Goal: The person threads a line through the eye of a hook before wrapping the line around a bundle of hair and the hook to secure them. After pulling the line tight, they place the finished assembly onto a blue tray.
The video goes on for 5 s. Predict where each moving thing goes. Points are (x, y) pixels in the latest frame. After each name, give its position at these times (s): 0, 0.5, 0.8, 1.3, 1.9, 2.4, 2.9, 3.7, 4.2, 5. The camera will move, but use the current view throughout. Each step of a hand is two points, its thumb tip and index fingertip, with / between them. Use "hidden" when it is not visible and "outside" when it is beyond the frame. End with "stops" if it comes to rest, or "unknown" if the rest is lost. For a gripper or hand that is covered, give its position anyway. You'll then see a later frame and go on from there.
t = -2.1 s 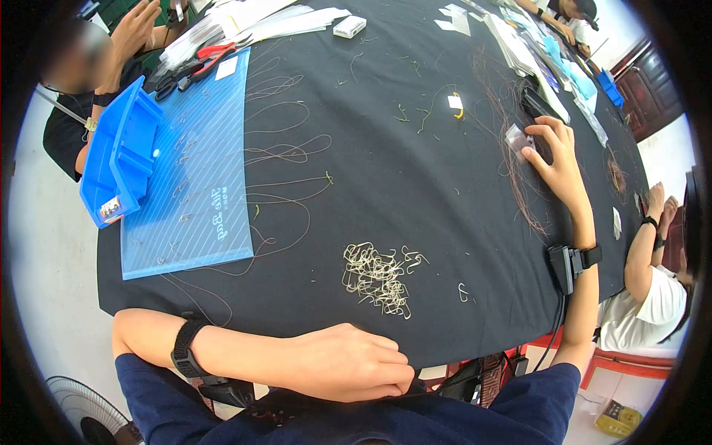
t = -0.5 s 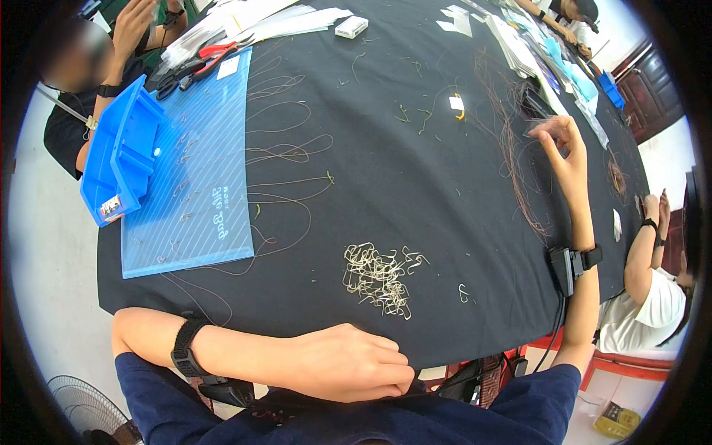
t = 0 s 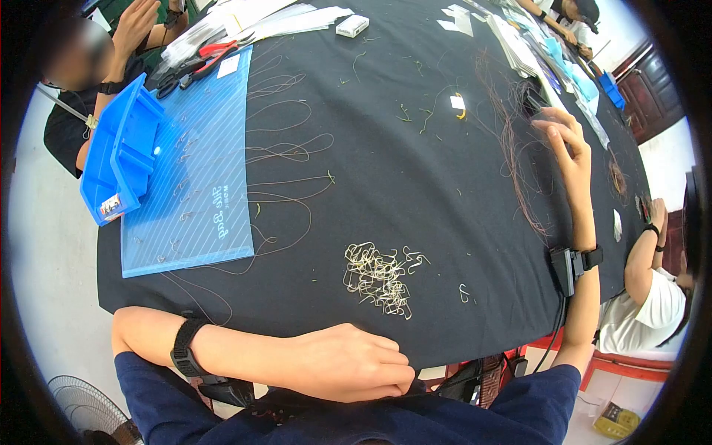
small clear plastic bag: (542, 129) (543, 122) (559, 128) (558, 124) (547, 135) (562, 131) (571, 118) (544, 135) (576, 133) (561, 166)
right hand: (547, 129)/(538, 126) (551, 128)/(545, 122) (562, 123)/(557, 122) (570, 120)/(561, 123) (565, 126)/(549, 129) (562, 132)/(553, 125) (581, 130)/(557, 123) (550, 142)/(546, 140) (582, 139)/(578, 125) (568, 165)/(561, 157)

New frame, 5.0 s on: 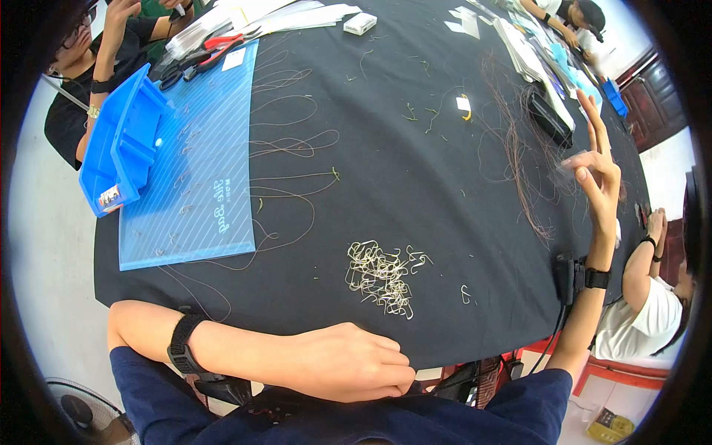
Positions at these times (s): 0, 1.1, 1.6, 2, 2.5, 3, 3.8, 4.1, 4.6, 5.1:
small clear plastic bag: (565, 171) (456, 15) (456, 15) (456, 15) hidden hidden hidden hidden hidden hidden
thin brown fishing line: hidden hidden hidden hidden hidden (509, 143) (440, 275) (451, 284) (487, 274) (447, 267)
right hand: (571, 170)/(565, 162) (490, 15)/(490, 28) (566, 0)/outside (494, 125)/(474, 129) (486, 128)/(493, 124) (514, 108)/(511, 110) (445, 308)/(449, 285) (468, 292)/(472, 266) (567, 131)/(554, 105) (502, 259)/(434, 224)

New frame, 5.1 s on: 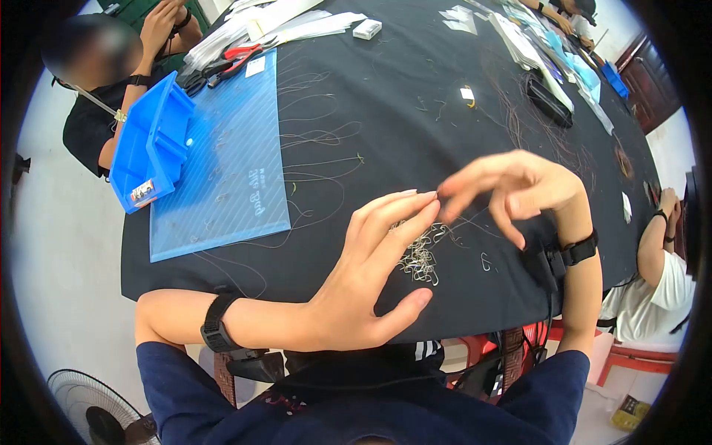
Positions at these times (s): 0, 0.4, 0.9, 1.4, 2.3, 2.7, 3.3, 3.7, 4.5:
thin brown fishing line: (463, 220) (470, 184) (494, 203) (461, 232) (458, 224) (461, 222) (458, 205) (460, 172) (483, 214)
left hand: (419, 291)/(441, 207) (419, 292)/(441, 214) (419, 318)/(462, 242) (425, 313)/(452, 231) (417, 307)/(449, 234) (414, 295)/(444, 226) (409, 276)/(428, 206) (415, 296)/(447, 226) (420, 332)/(470, 285)
right hand: (509, 206)/(448, 190) (510, 169)/(507, 199) (552, 91)/(538, 84) (478, 220)/(461, 235) (461, 176)/(453, 207) (485, 214)/(493, 228) (554, 219)/(546, 227) (512, 118)/(475, 75) (502, 132)/(490, 107)

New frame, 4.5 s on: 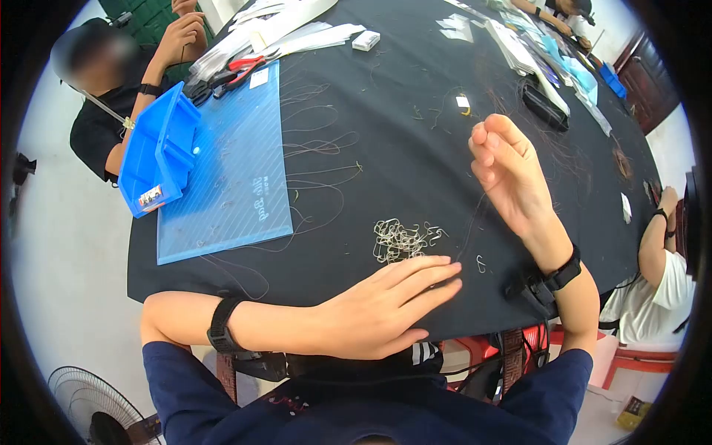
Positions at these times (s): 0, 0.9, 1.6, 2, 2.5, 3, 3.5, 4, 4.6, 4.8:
thin brown fishing line: (476, 217) (470, 227) (467, 235) (467, 236) (466, 234) (462, 240) (459, 249) (461, 248) (405, 197) (423, 198)
metal fishing hook: hidden hidden (417, 214) (414, 211) (397, 191) (421, 230) (421, 231) (427, 224) (419, 194) (424, 195)
left hand: (416, 332)/(464, 284) (414, 288)/(418, 214) (390, 217)/(418, 178) (394, 228)/(420, 214) (390, 190)/(397, 181) (413, 233)/(415, 146) (411, 236)/(417, 152) (429, 240)/(432, 159) (406, 213)/(413, 167) (408, 212)/(416, 193)
right hand: (492, 137)/(480, 114) (440, 173)/(440, 168) (449, 160)/(429, 139) (443, 169)/(424, 157) (439, 171)/(432, 169) (427, 206)/(423, 203) (420, 225)/(420, 217) (424, 209)/(423, 205) (428, 185)/(424, 191) (426, 188)/(421, 196)

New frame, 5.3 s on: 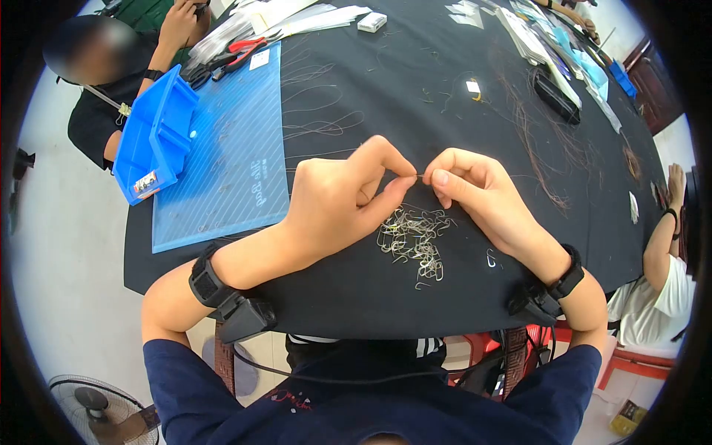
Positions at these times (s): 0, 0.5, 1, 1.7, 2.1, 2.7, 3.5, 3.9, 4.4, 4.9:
thin brown fishing line: (421, 177) (422, 184) (422, 188) (415, 183) (422, 189) (420, 188) (424, 188) (423, 190) (422, 183) (424, 206)
metal fishing hook: (419, 176) (420, 183) (422, 188) (419, 184) (422, 189) (420, 188) (424, 188) (423, 190) (426, 185) (425, 202)
left hand: (397, 178)/(397, 171) (405, 185)/(397, 180) (405, 191)/(400, 184) (403, 174)/(412, 147) (409, 189)/(409, 179) (405, 186)/(405, 180) (405, 189)/(407, 181) (403, 189)/(407, 182) (402, 175)/(400, 172) (415, 199)/(413, 193)
right hand: (432, 174)/(428, 185) (430, 179)/(423, 171) (426, 188)/(427, 189) (430, 186)/(429, 189) (423, 193)/(424, 194) (427, 190)/(426, 190) (429, 189)/(427, 190) (428, 188)/(426, 193) (435, 181)/(432, 187) (424, 231)/(389, 196)

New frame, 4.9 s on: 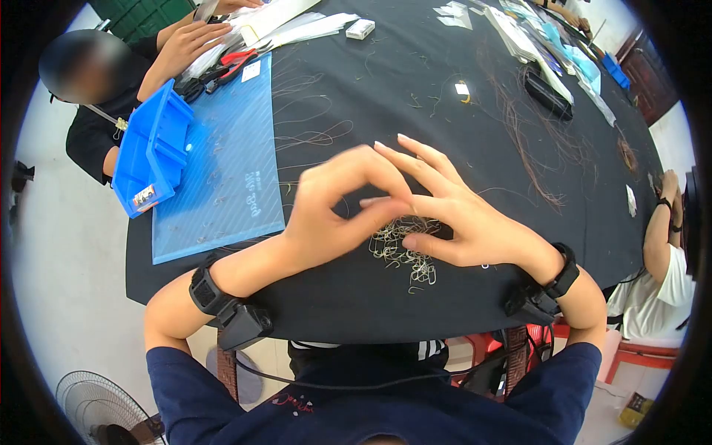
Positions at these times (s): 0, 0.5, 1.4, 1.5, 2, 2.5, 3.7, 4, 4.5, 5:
thin brown fishing line: (413, 211) (447, 169) (468, 139) (468, 140) (431, 172) (440, 174) (440, 181) (440, 181) (441, 246) (441, 248)
metal fishing hook: (412, 208) (426, 245) (404, 187) (405, 188) (414, 207) (420, 228) (419, 228) (418, 226) (421, 229) (417, 225)
left hand: (403, 205)/(400, 200) (416, 246)/(414, 239) (389, 184)/(387, 182) (393, 186)/(389, 183) (402, 204)/(402, 199) (402, 231)/(405, 226) (401, 231)/(406, 225) (399, 227)/(405, 224) (400, 232)/(408, 227) (398, 222)/(405, 216)
right hand: (415, 236)/(379, 203) (492, 109)/(463, 102) (570, 84)/(557, 78) (568, 84)/(556, 76) (441, 202)/(445, 223) (456, 235)/(464, 249) (461, 240)/(465, 253) (457, 243)/(461, 253) (430, 228)/(428, 223) (420, 231)/(427, 232)

